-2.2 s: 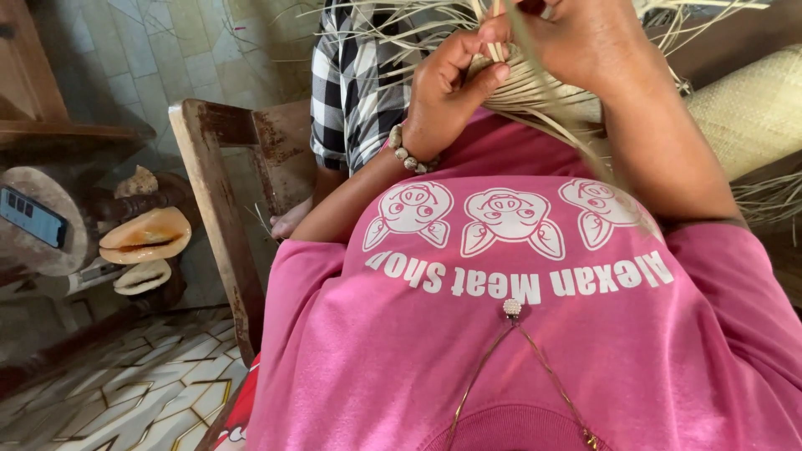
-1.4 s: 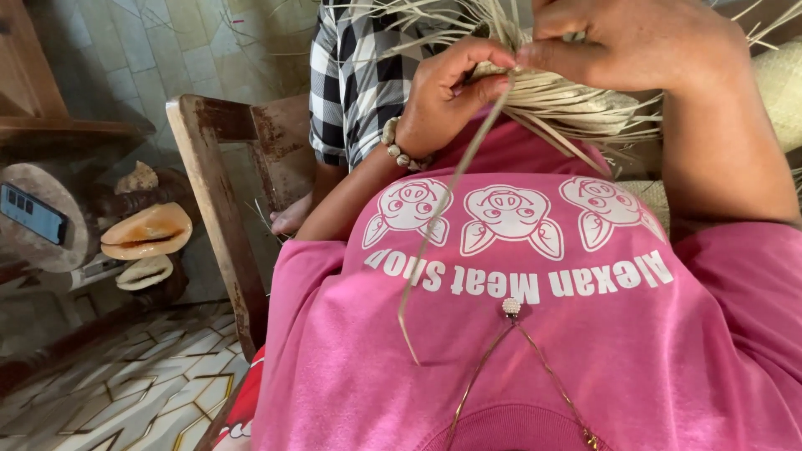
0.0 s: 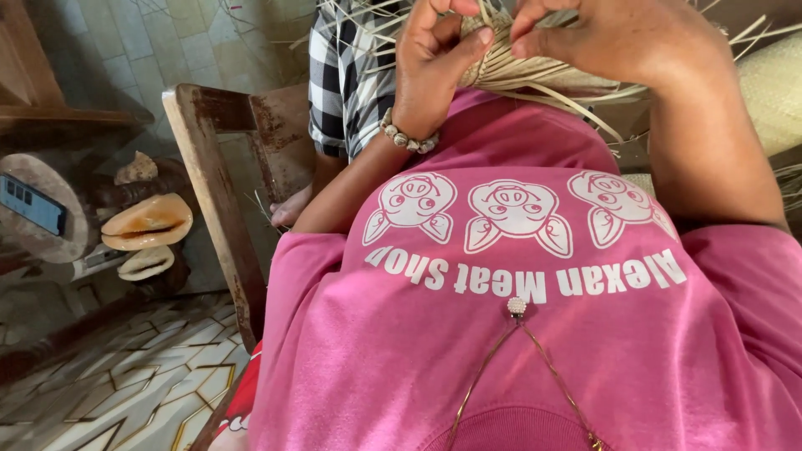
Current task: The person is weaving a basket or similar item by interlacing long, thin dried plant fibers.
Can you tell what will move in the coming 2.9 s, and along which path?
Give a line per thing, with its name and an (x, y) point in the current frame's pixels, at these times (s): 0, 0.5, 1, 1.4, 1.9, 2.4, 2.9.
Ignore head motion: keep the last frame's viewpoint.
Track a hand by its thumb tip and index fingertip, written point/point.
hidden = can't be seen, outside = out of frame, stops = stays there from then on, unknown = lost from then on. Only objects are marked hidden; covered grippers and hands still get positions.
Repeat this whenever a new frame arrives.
partly woven straw basket with loose fibers: (526, 58) (526, 54) (513, 53) (511, 51) (527, 57) (517, 40) (508, 35)
left hand: (490, 32)/(470, 19) (490, 29)/(471, 17) (481, 30)/(468, 28) (485, 35)/(477, 34) (493, 46)/(485, 38) (492, 47)/(483, 36) (495, 50)/(472, 32)

